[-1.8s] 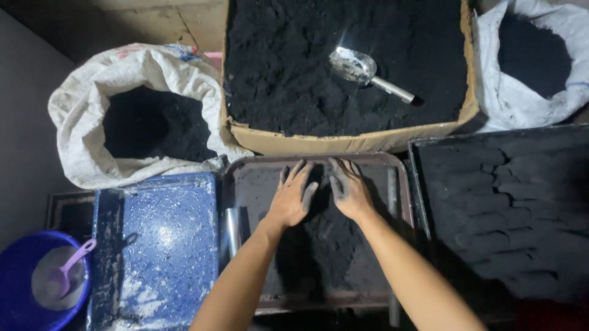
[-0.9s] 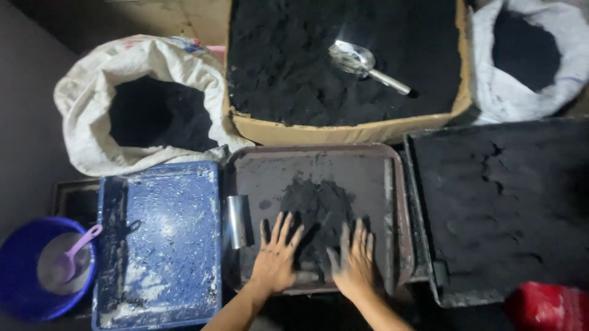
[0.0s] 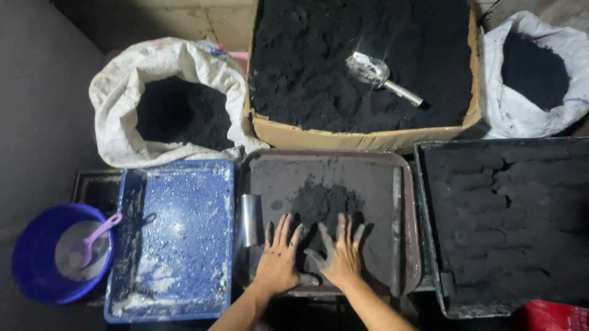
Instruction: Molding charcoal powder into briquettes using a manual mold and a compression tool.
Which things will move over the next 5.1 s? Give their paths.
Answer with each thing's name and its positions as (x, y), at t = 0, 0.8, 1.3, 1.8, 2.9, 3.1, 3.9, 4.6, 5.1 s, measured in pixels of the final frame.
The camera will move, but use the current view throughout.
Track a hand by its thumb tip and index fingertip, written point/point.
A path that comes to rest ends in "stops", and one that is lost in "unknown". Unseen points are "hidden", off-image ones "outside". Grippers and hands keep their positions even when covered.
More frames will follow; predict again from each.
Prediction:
small heap of damp charcoal powder: (324, 208) (316, 207) (318, 208) (317, 209) (310, 212) (319, 215) (305, 206) (309, 218) (305, 209)
left hand: (320, 277)/(301, 224) (305, 221)/(310, 204) (313, 222)/(314, 200) (313, 218)/(311, 198) (299, 210)/(300, 191) (301, 212)/(307, 193) (306, 210)/(304, 190) (300, 209)/(306, 192) (310, 206)/(306, 191)
right hand: (308, 251)/(320, 223) (324, 225)/(312, 211) (307, 250)/(320, 206) (314, 239)/(313, 208) (314, 221)/(312, 194) (333, 284)/(332, 243) (306, 213)/(310, 195) (303, 254)/(313, 209) (310, 210)/(310, 196)

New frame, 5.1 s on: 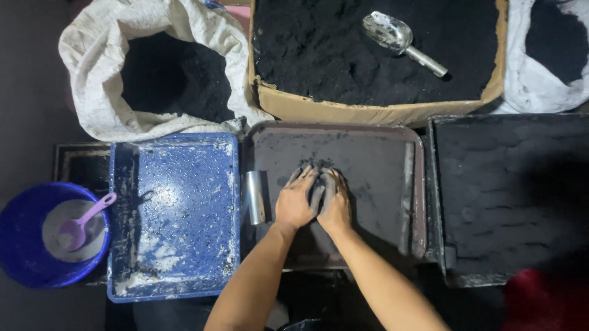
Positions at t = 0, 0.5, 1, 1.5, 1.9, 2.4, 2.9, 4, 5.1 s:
small heap of damp charcoal powder: (318, 188) (329, 189) (316, 182) (328, 185) (321, 186) (323, 184) (320, 188) (335, 185) (317, 178)
right hand: (322, 189)/(323, 174) (325, 208)/(341, 177) (320, 185)/(320, 165) (328, 197)/(336, 161) (319, 207)/(329, 168) (329, 193)/(327, 167) (320, 180)/(315, 174) (340, 197)/(361, 162) (318, 165)/(316, 149)

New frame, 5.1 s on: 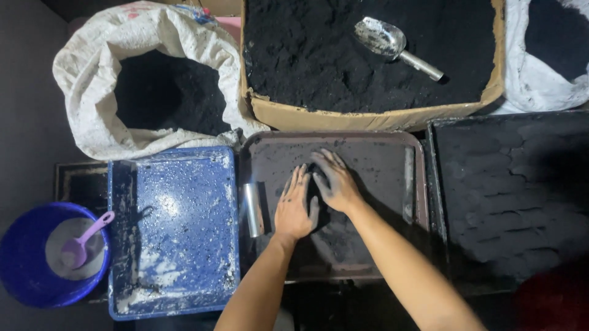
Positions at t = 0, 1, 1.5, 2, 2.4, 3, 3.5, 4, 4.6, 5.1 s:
small heap of damp charcoal powder: (315, 188) (326, 197) (320, 197) (323, 193) (322, 193) (329, 196) (320, 193) (327, 200) (324, 202) (321, 204)
left hand: (315, 199)/(309, 175) (320, 196)/(321, 177) (319, 193)/(322, 180) (325, 186)/(325, 177) (317, 228)/(304, 196) (340, 218)/(329, 182) (315, 206)/(321, 189) (334, 238)/(316, 192) (325, 221)/(328, 196) (338, 233)/(324, 186)
right hand: (315, 175)/(312, 158) (320, 258)/(334, 215) (313, 224)/(320, 182) (316, 199)/(321, 180) (335, 214)/(327, 211) (332, 227)/(343, 187) (327, 211)/(326, 188) (344, 219)/(340, 195) (348, 223)/(334, 206) (332, 208)/(326, 199)

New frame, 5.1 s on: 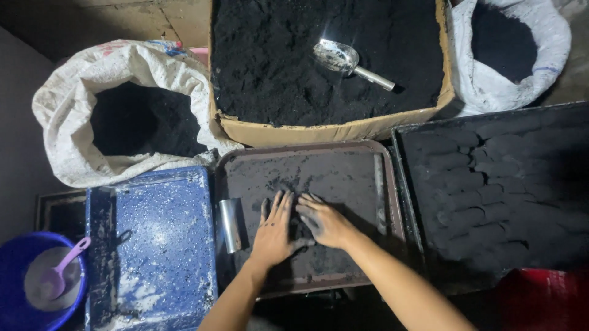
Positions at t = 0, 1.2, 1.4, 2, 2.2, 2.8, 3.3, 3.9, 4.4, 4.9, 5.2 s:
small heap of damp charcoal powder: (297, 216) (304, 218) (307, 222) stops
long gray compression rod: (380, 202) (380, 202) (380, 202) (384, 207) (382, 204) (306, 173) (292, 158) (297, 154) stops
left hand: (310, 241)/(293, 197) (307, 198)/(306, 181) (308, 227)/(303, 205) (311, 254)/(287, 218) (309, 253)/(287, 218) (309, 254)/(287, 220) (306, 249)/(286, 217) stops
right hand: (303, 217)/(297, 210) (308, 195)/(304, 179) (319, 217)/(314, 200) (384, 228)/(394, 216) (378, 222)/(383, 220) (325, 212)/(323, 181) (306, 174)/(292, 153) (363, 172)/(365, 158) (343, 214)/(340, 199) (361, 173)/(365, 157) (369, 204)/(376, 190)

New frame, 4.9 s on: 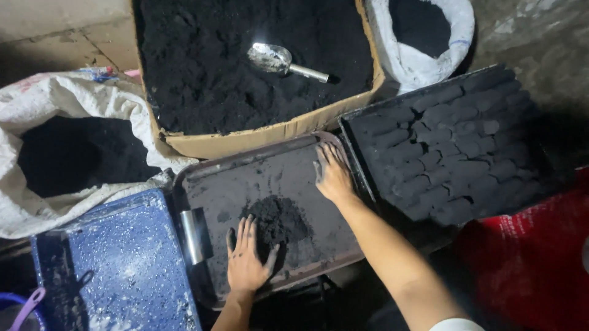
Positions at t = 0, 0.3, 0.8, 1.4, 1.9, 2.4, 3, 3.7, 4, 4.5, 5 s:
left hand: (276, 245)/(254, 220) (277, 245)/(254, 219) (276, 247)/(254, 221) (278, 249)/(256, 224) (276, 251)/(253, 226) (276, 249)/(254, 225) (275, 249)/(255, 225) (275, 244)/(256, 222) (272, 243)/(257, 222) (265, 243)/(256, 222) (264, 247)/(256, 224)
right hand: (316, 163)/(317, 147) (328, 190)/(332, 177) (319, 215)/(324, 198) (325, 245)/(349, 233) (350, 246)/(354, 212) (336, 275)/(347, 258) (398, 235)/(371, 236) (331, 253)/(301, 258) (352, 268)/(331, 261) (305, 277)/(284, 259) (297, 270)/(316, 236)

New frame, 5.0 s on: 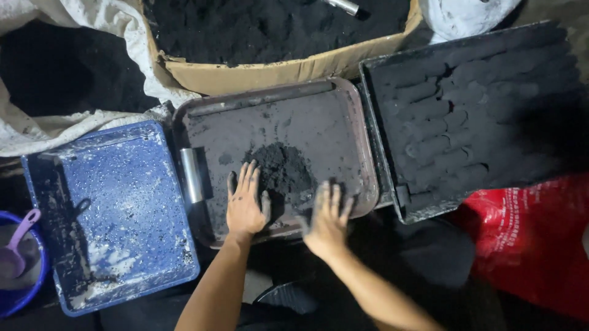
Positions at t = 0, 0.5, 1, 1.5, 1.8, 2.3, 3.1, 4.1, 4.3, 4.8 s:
small heap of damp charcoal powder: (280, 170) (280, 170) (280, 170) (280, 170) (279, 171) (274, 170) (275, 163) (277, 166) (274, 159) (276, 172)
left hand: (266, 193)/(259, 169) (261, 212)/(219, 201) (268, 208)/(235, 187) (278, 198)/(242, 165) (238, 215)/(215, 184) (242, 239)/(224, 195) (281, 176)/(256, 147) (262, 159)/(255, 141) (263, 155)/(260, 141) (276, 196)/(249, 161)
right hand: (298, 219)/(320, 188) (330, 212)/(353, 184) (320, 221)/(317, 195) (226, 257)/(210, 241) (281, 242)/(271, 227) (292, 227)/(275, 206) (275, 194)/(262, 153) (261, 202)/(274, 151) (261, 177)/(265, 141) (278, 190)/(274, 150)

